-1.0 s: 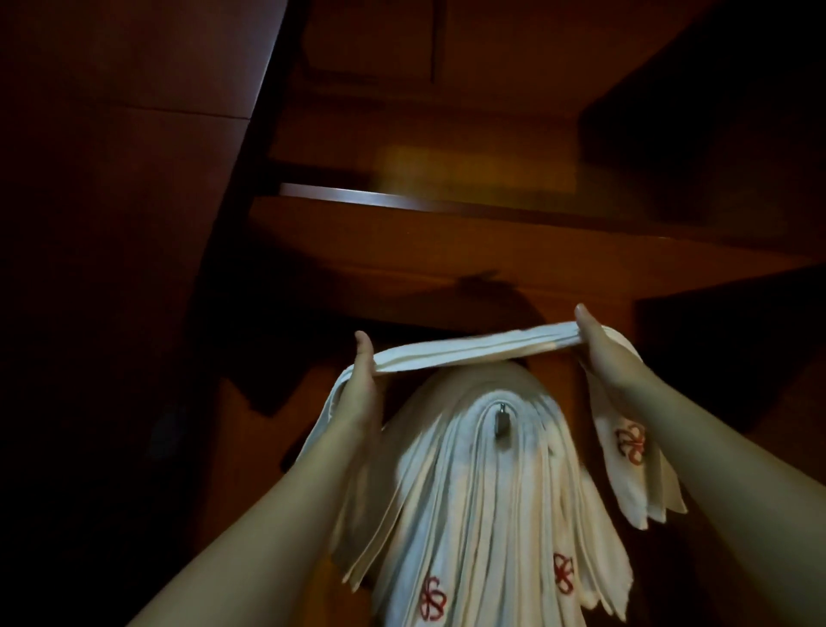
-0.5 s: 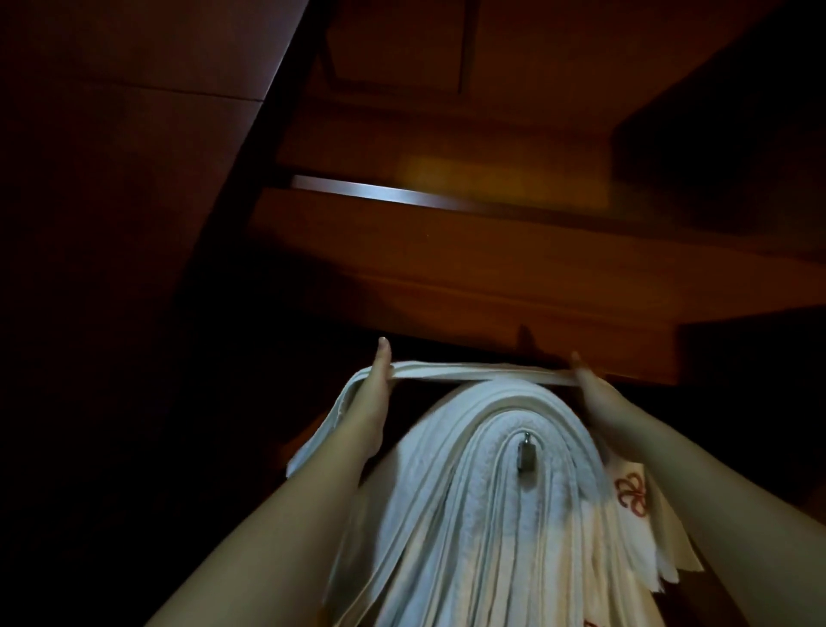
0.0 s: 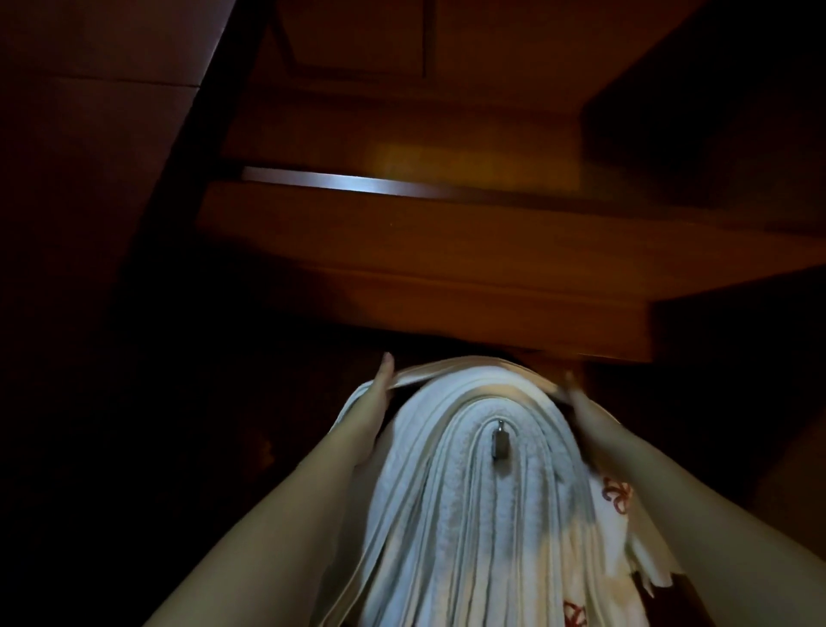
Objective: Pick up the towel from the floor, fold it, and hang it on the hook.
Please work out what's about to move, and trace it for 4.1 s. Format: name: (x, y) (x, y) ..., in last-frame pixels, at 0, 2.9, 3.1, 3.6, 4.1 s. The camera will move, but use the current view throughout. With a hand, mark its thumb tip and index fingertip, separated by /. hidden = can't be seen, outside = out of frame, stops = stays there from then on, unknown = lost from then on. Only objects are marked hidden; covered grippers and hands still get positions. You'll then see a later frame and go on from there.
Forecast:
white towel with red flower logo: (478, 365) (496, 378) (496, 378) hidden hidden
left hand: (394, 348)/(418, 376) outside outside unknown
right hand: (568, 370)/(533, 393) outside outside unknown

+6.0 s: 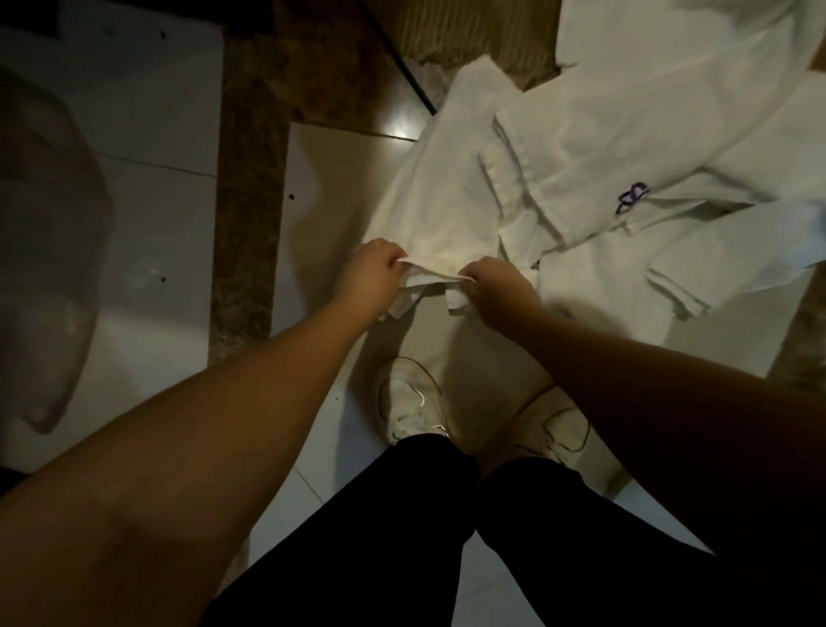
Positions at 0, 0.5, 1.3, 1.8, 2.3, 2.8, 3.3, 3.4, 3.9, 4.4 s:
white towel with red flower logo: (439, 200) (461, 203) hidden hidden hidden hidden hidden hidden hidden hidden
left hand: (400, 259)/(403, 264) (411, 117)/(413, 155) unknown
right hand: (463, 281)/(464, 285) (612, 105)/(575, 126) unknown

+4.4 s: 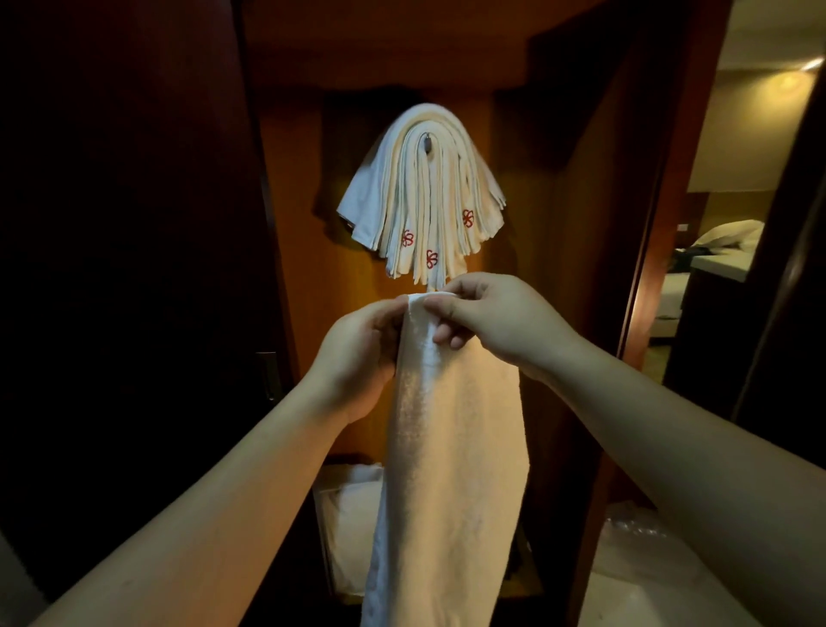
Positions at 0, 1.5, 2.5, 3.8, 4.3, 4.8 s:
white towel with red flower logo: (452, 465) (412, 500) (393, 560) (433, 623) (434, 572) (415, 526)
left hand: (406, 299)/(445, 304) (314, 334)/(339, 334) (311, 405)/(341, 413) (424, 487)/(443, 443) (414, 419)/(420, 387) (405, 343)/(407, 341)
right hand: (423, 294)/(423, 308) (476, 331)/(474, 333) (449, 402)/(435, 416) (432, 449)/(422, 452) (438, 377)/(408, 379) (480, 435)/(433, 443)

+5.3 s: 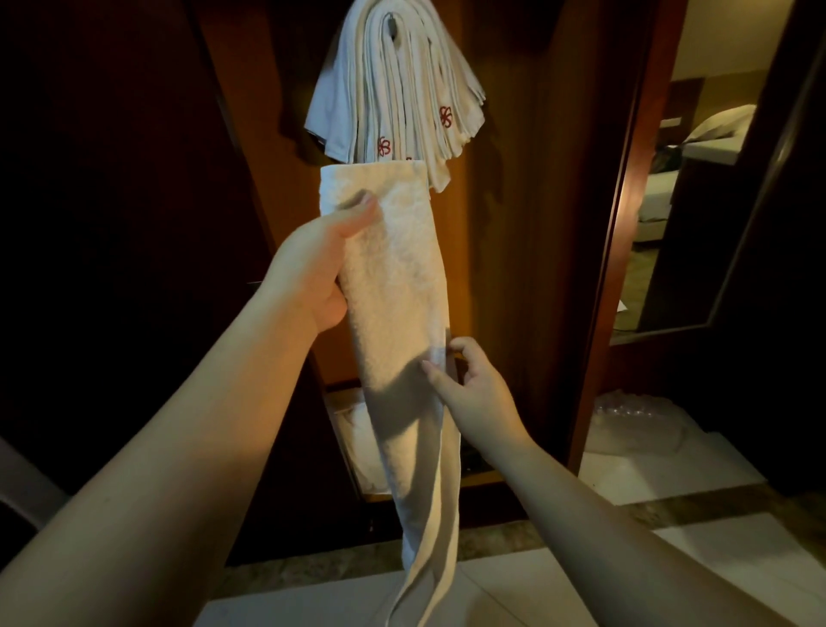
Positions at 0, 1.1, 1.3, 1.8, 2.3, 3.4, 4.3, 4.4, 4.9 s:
white towel with red flower logo: (403, 375) (428, 390) (436, 390) (437, 376) (453, 308) (441, 286) (425, 329) (418, 315) (398, 312)
left hand: (381, 201)/(383, 204) (386, 211)/(387, 223) (393, 213)/(385, 221) (396, 203)/(376, 216) (424, 277)/(424, 280) (382, 351)/(382, 339) (308, 406)/(303, 401) (266, 355)/(256, 352) (235, 371)/(241, 361)
right hand: (423, 362)/(428, 346) (428, 396)/(419, 384) (434, 361)/(423, 368) (434, 349)/(430, 367) (446, 229)/(434, 261) (471, 194)/(476, 242) (522, 218)/(526, 246) (522, 213)/(524, 240) (521, 220)/(515, 244)

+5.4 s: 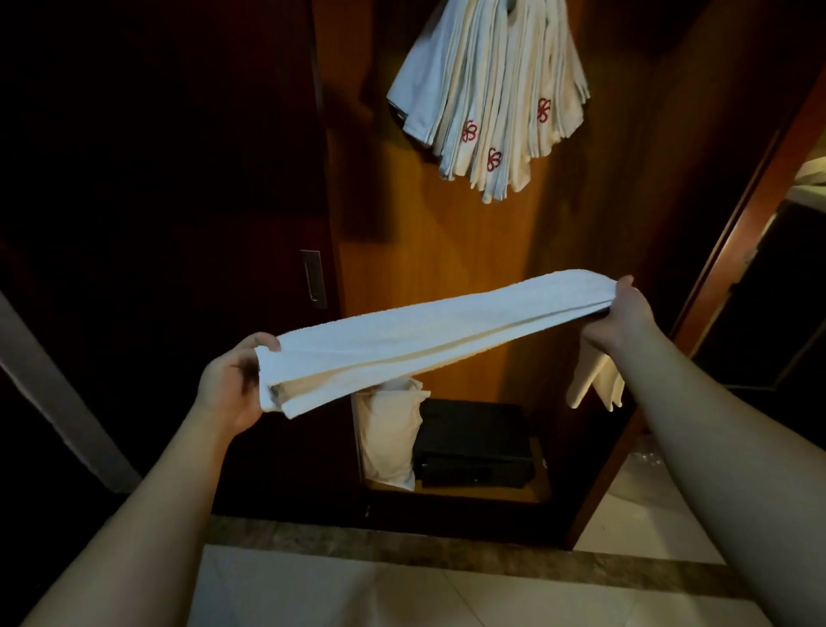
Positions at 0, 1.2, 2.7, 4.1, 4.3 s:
white towel with red flower logo: (465, 326) (488, 182) (443, 74) outside outside
left hand: (262, 356)/(274, 356) (487, 304)/(510, 313) (332, 55)/(349, 61) outside outside
right hand: (614, 269)/(594, 285) (505, 122)/(471, 191) (577, 59)/(575, 100) outside outside

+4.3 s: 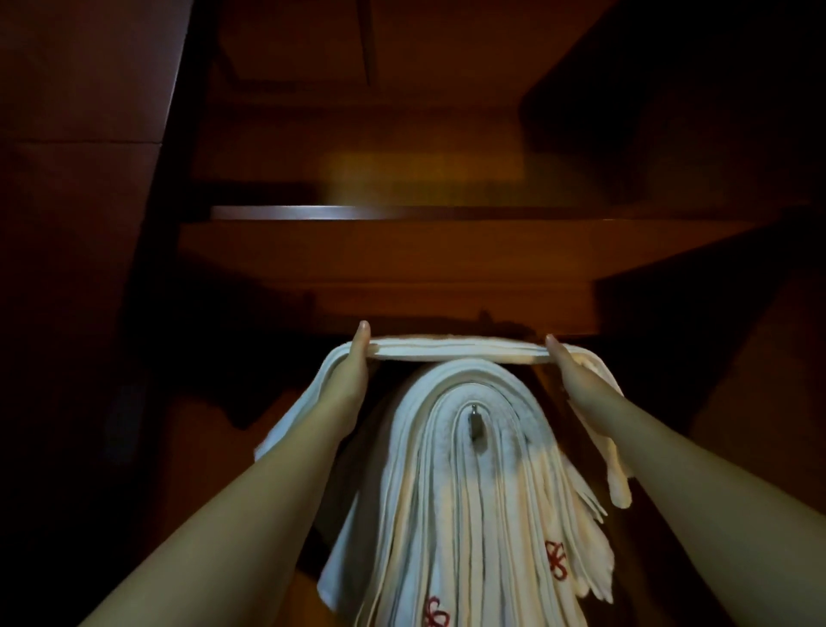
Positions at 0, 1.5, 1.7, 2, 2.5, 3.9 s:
right hand: (549, 329)/(551, 354) (610, 574)/(606, 566) outside outside unknown

